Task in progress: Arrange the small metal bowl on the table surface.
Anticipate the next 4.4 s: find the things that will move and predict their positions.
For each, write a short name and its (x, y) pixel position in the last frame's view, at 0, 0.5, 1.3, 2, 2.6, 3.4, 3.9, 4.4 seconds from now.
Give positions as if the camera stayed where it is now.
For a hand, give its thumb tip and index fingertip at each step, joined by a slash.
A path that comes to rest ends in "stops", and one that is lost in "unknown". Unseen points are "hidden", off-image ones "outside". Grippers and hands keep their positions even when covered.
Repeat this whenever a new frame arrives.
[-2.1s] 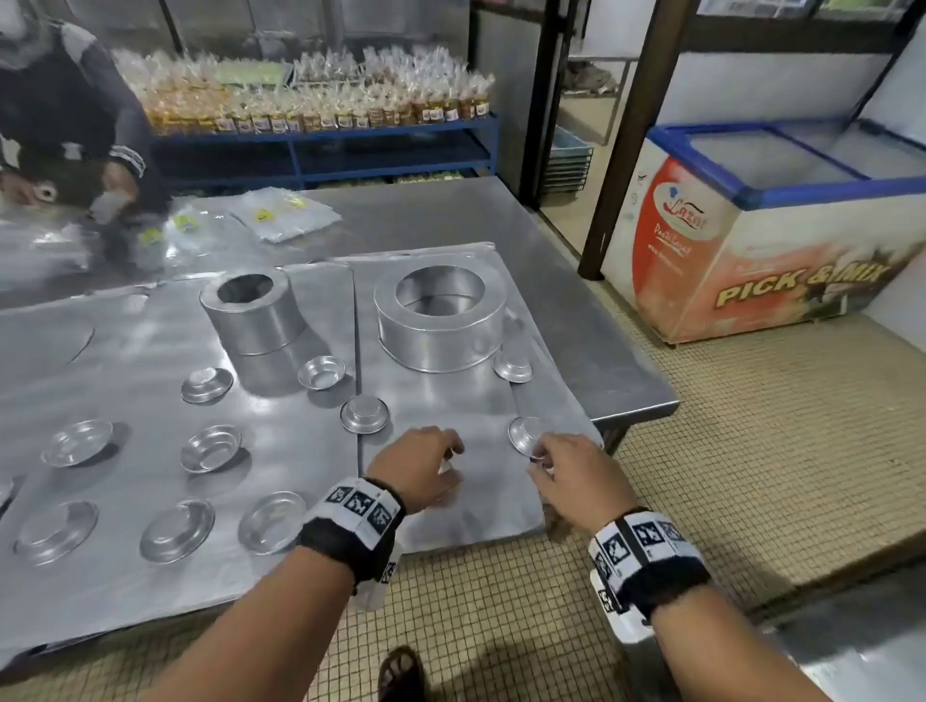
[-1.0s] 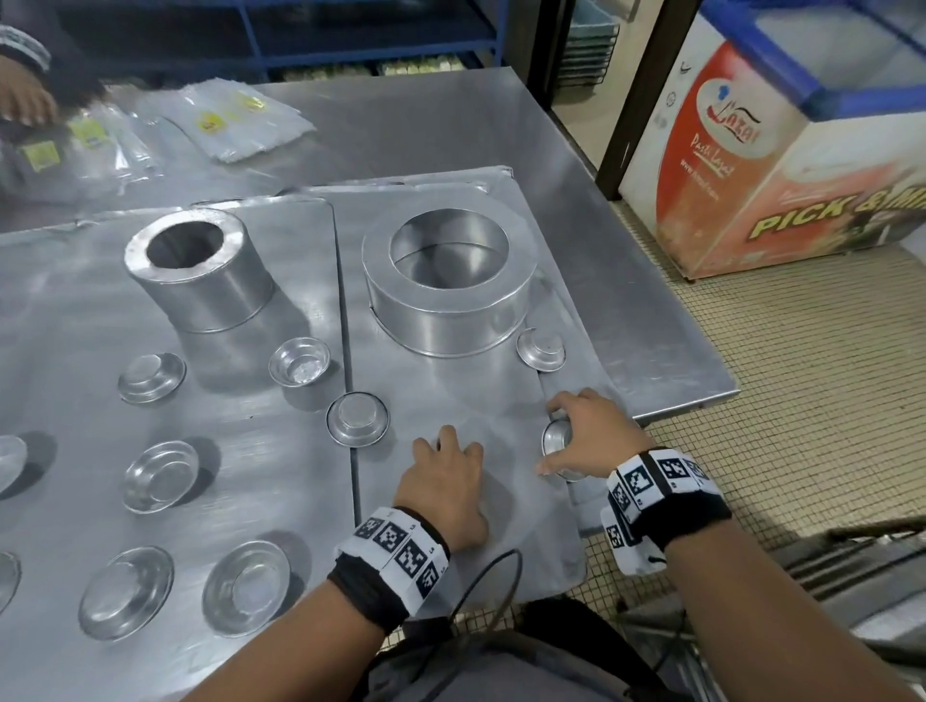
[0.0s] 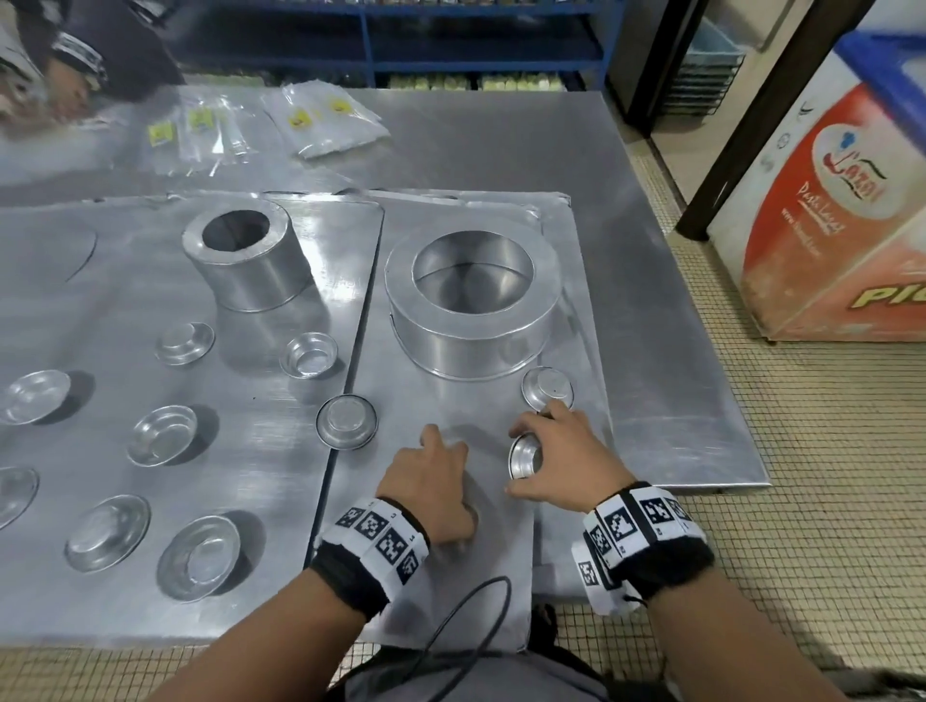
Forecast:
small metal bowl: (466, 521) (511, 436) (694, 447) (695, 454) (679, 445) stops
small metal bowl: (527, 457) (596, 444) (744, 445) stops
small metal bowl: (547, 388) (547, 388) (547, 388) (547, 388) (547, 388) (534, 384) (544, 392) (601, 389)
left hand: (464, 504)/(453, 462) (528, 456)/(493, 447) (706, 476)/(686, 427) (698, 482)/(684, 428) (631, 415)/(618, 409) (377, 418)/(364, 385) (402, 430)/(378, 397) (569, 419)/(526, 397)
right hand: (509, 488)/(509, 434) (557, 470)/(596, 443) (726, 481)/(742, 425) (727, 469)/(735, 425) (678, 421)/(683, 391) (518, 406)/(540, 372) (528, 410)/(539, 377) (586, 400)/(623, 383)

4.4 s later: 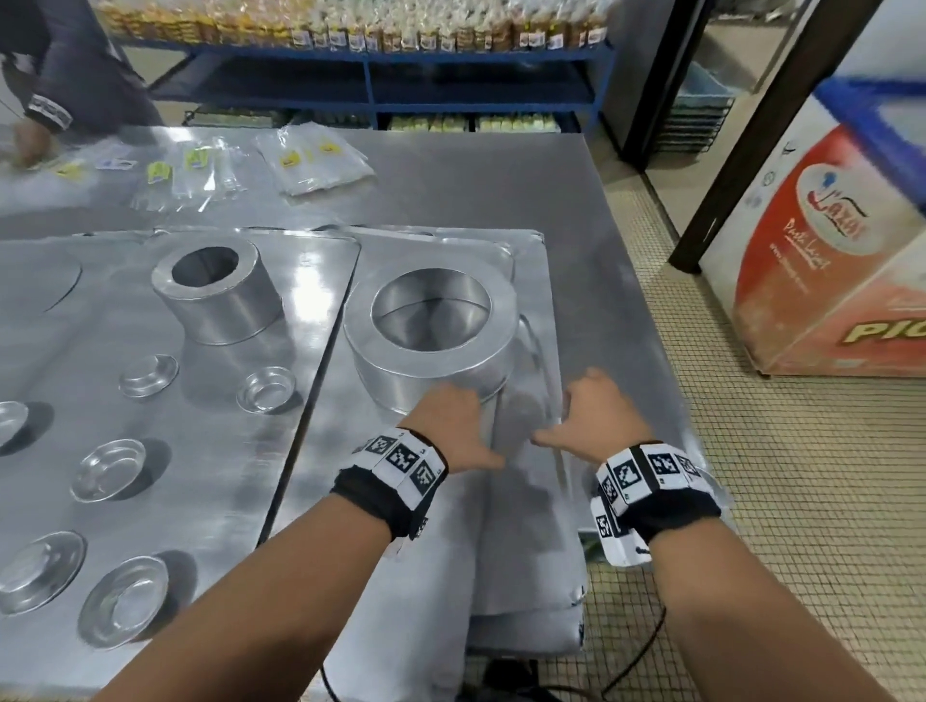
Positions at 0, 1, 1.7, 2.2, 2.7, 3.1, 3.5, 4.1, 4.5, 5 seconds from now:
small metal bowl: (557, 427) (671, 421) (669, 428) (675, 435) stops
small metal bowl: (123, 601) (123, 601) (123, 601) (123, 601) (139, 597) (152, 594) (162, 564) (326, 463) (487, 438) (618, 382)
small metal bowl: (266, 389) (266, 389) (266, 389) (266, 389) (266, 389) (252, 392) (258, 397) (370, 419) (523, 415) (649, 385)
left hand: (509, 461)/(467, 437) (635, 439)/(628, 396) (639, 447)/(633, 401) (513, 453)/(499, 430) (239, 534)/(223, 497) (156, 624)/(135, 560) (161, 605)/(135, 548) (325, 496)/(307, 461) (487, 473)/(474, 455) (617, 400)/(604, 387)
right hand: (531, 442)/(570, 424) (660, 448)/(680, 403) (662, 461)/(681, 412) (545, 450)/(545, 432) (295, 449)/(300, 431) (233, 422)/(237, 373) (241, 428)/(247, 385) (360, 468)/(359, 400) (514, 465)/(519, 397) (647, 415)/(649, 372)

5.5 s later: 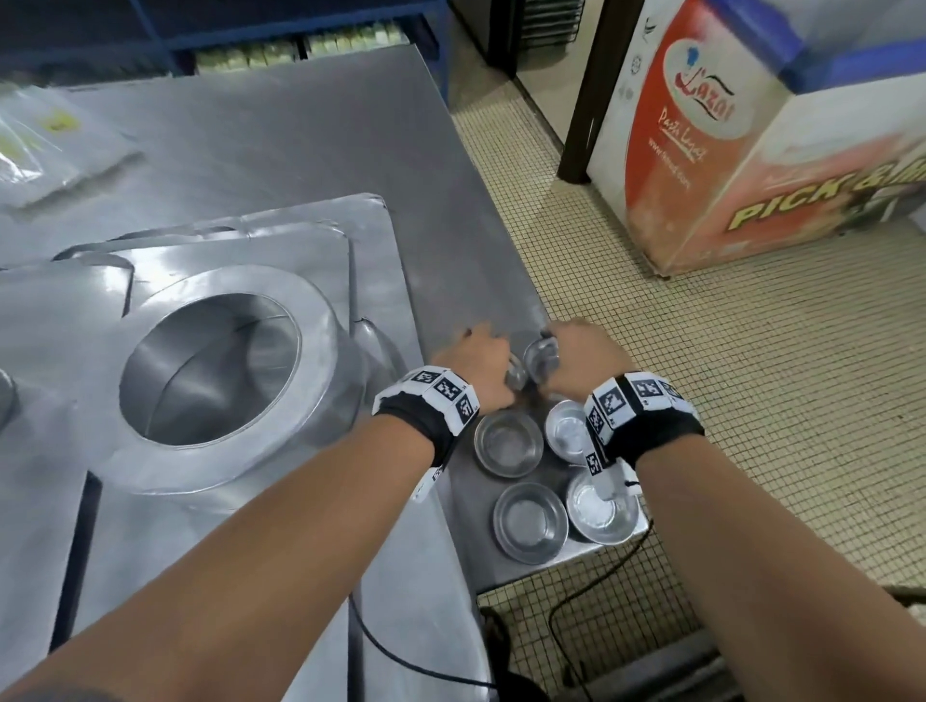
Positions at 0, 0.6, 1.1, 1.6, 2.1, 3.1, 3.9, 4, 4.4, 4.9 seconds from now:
small metal bowl: (514, 372) (497, 376) (487, 378) stops
small metal bowl: outside outside outside outside outside outside (335, 539) (377, 499) (467, 356) (492, 311)
small metal bowl: outside outside outside outside outside outside (418, 490) (444, 469) (514, 355) (521, 312)
left hand: (510, 391)/(503, 360) (486, 400)/(477, 377) (273, 580)/(272, 538) outside outside outside (374, 570)/(335, 517) (409, 535)/(378, 457) (488, 382)/(447, 371) (491, 325)/(473, 324)
right hand: (545, 395)/(546, 344) (512, 412)/(539, 359) (314, 567)/(330, 487) outside outside outside (395, 586)/(400, 472) (426, 557)/(428, 462) (501, 414)/(501, 347) (530, 327)/(525, 316)

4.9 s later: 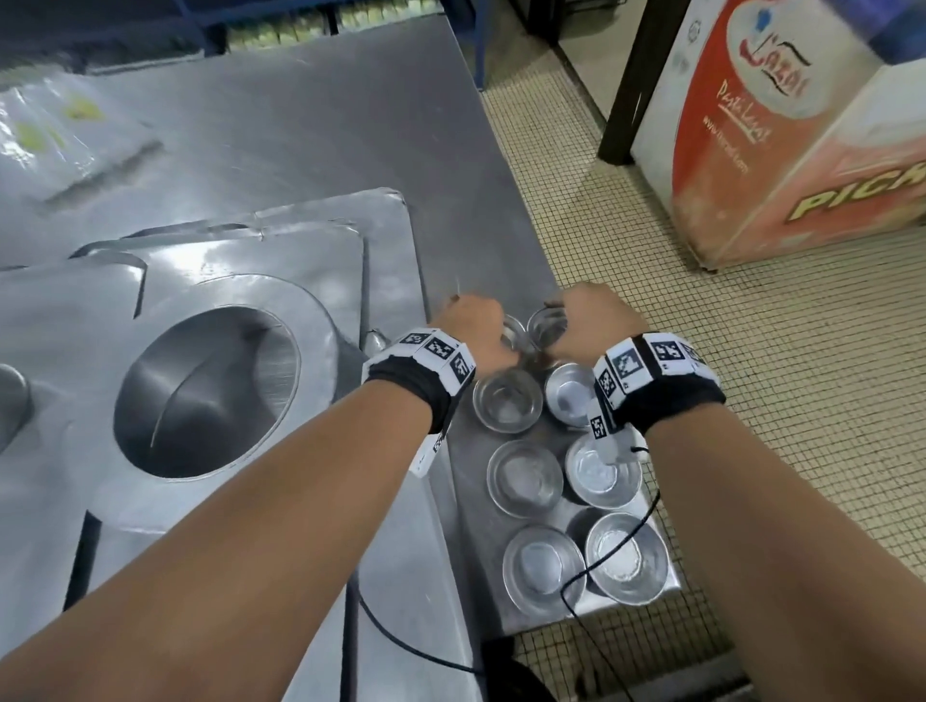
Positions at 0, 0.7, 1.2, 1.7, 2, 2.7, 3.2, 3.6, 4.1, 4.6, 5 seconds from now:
small metal bowl: (511, 334) (504, 335) (498, 335) stops
small metal bowl: outside outside outside outside outside outside outside outside outside outside (265, 637)
small metal bowl: outside outside outside outside outside outside outside outside outside outside (357, 644)
left hand: (510, 345)/(490, 345) (507, 351)/(484, 319) (381, 473)/(358, 455) outside outside outside outside outside outside outside outside/(249, 628)
right hand: (554, 348)/(549, 334) (545, 353)/(555, 297) (416, 445)/(417, 394) outside outside outside outside outside outside outside outside/(381, 697)

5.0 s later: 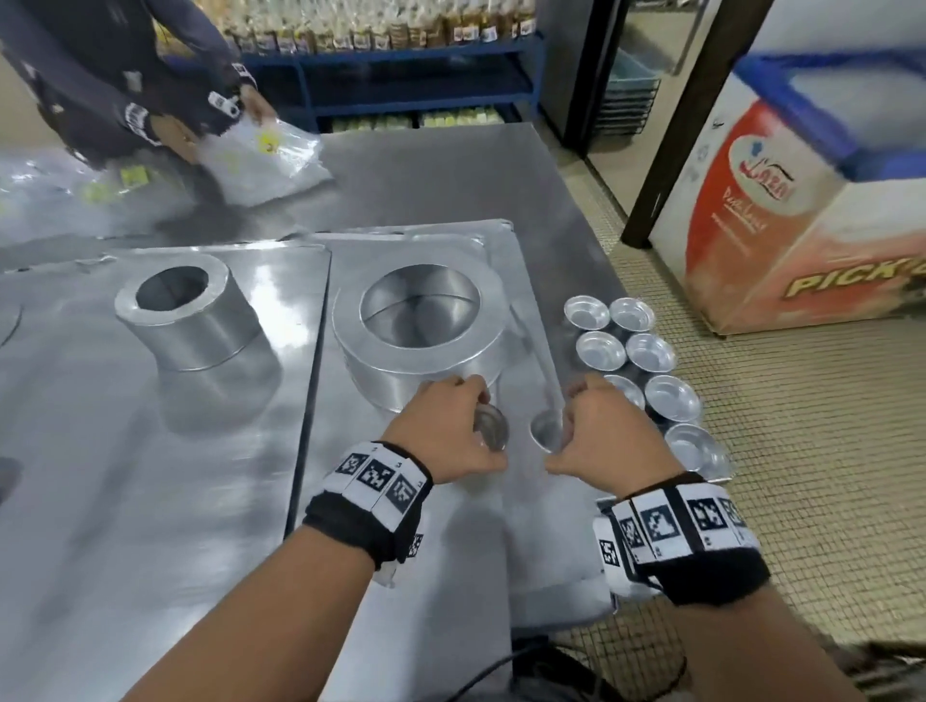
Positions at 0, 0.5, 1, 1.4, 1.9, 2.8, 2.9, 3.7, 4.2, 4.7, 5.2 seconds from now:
small metal bowl: (489, 426) (597, 302) (596, 263) (587, 274) (587, 278) (571, 281) stops
small metal bowl: (550, 430) (660, 323) (620, 270) (603, 276) (606, 278) stops
small metal bowl: outside outside outside outside outside outside outside outside outside outside (8, 486)
left hand: (507, 461)/(487, 412) (609, 324)/(578, 311) (606, 275)/(584, 268) (585, 280)/(575, 272) (589, 287)/(574, 271) (429, 375)/(408, 365) (398, 404)/(383, 388) (34, 567)/(28, 539) outside outside outside
right hand: (550, 470)/(573, 448) (652, 351)/(661, 300) (616, 290)/(627, 269) (604, 280)/(614, 276) (604, 282)/(614, 267) (476, 393)/(489, 357) (449, 424)/(468, 389) (55, 583)/(86, 518) outside outside outside

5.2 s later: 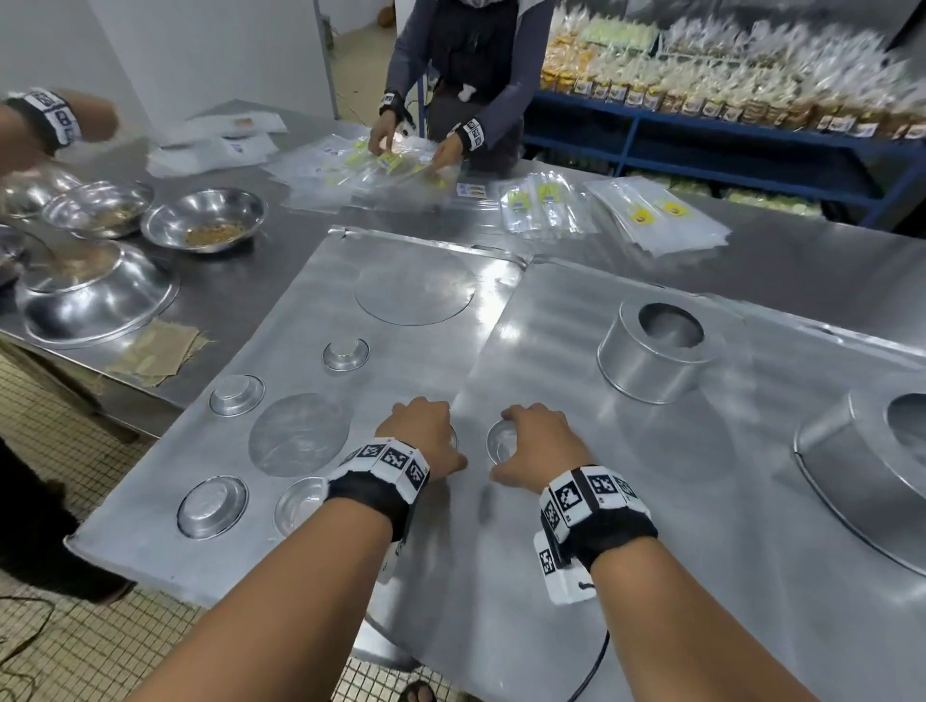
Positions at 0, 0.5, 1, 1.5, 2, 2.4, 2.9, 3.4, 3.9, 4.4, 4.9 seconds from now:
small metal bowl: (447, 437) (666, 543) outside outside outside outside outside outside outside outside outside
small metal bowl: (505, 441) (666, 531) outside outside outside outside outside outside outside outside outside
left hand: (462, 459)/(444, 423) (650, 566)/(627, 494) outside/(895, 651) outside outside outside outside outside outside outside outside
right hand: (497, 470)/(507, 416) (663, 590)/(671, 501) outside outside outside outside outside outside outside outside outside

